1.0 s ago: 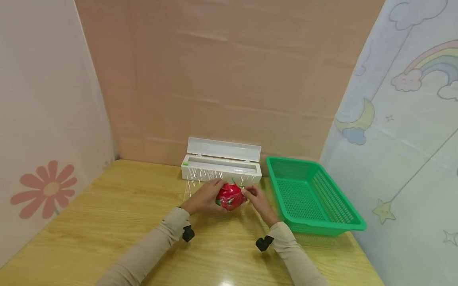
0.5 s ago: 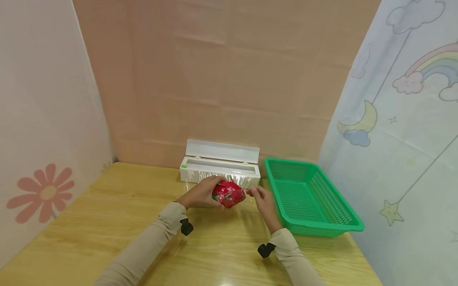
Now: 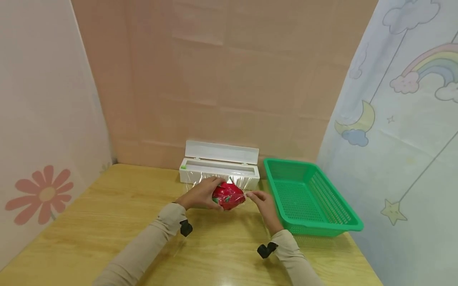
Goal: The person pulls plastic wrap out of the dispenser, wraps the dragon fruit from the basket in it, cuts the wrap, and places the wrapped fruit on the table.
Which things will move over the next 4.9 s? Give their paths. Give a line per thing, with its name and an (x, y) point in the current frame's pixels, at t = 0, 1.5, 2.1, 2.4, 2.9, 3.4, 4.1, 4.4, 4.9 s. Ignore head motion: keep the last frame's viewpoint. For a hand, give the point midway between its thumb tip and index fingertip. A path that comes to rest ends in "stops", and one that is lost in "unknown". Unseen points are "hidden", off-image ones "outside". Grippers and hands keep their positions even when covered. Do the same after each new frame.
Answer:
red dragon fruit: (228, 196) (226, 191) (230, 189) (230, 187) (233, 182) (229, 182) (233, 179) (232, 170) (233, 166)
clear plastic wrap sheet: (218, 185) (222, 186) (229, 185) (229, 184) (232, 180) (227, 180) (231, 176) (231, 169) (231, 165)
left hand: (228, 198) (230, 192) (235, 189) (236, 185) (236, 178) (225, 182) (227, 179) (226, 172) (226, 168)
right hand: (251, 196) (239, 199) (239, 193) (239, 192) (240, 186) (237, 185) (239, 181) (239, 173) (238, 169)

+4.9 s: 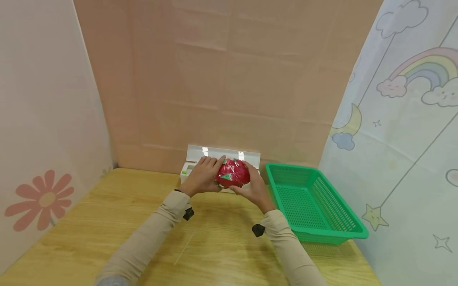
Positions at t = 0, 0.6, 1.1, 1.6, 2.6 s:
red dragon fruit: (233, 173) (238, 163) (239, 162) (238, 160) (237, 170)
clear plastic wrap sheet: (232, 172) (237, 162) (238, 160) (236, 159) (235, 169)
left hand: (226, 175) (231, 165) (232, 163) (231, 162) (231, 170)
right hand: (239, 176) (245, 165) (246, 163) (247, 159) (247, 165)

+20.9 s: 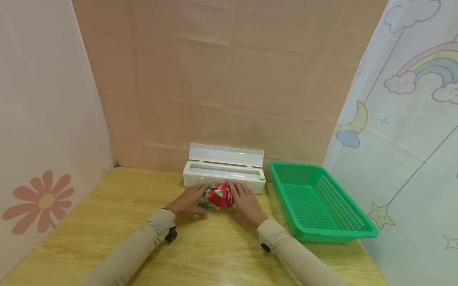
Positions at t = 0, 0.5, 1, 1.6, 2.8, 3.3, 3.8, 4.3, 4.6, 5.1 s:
red dragon fruit: (219, 195) (220, 197) (222, 207) (221, 211) (223, 214) (222, 214) stops
clear plastic wrap sheet: (216, 195) (218, 197) (220, 207) (215, 211) (223, 213) (222, 214) (221, 214) (210, 213) stops
left hand: (213, 202) (212, 200) (212, 208) (207, 209) (239, 204) (234, 199) (228, 188) (192, 189) (195, 204) (196, 202)
right hand: (233, 199) (234, 198) (235, 207) (245, 202) (246, 205) (242, 198) (231, 193) (235, 195) (235, 198) (237, 199)

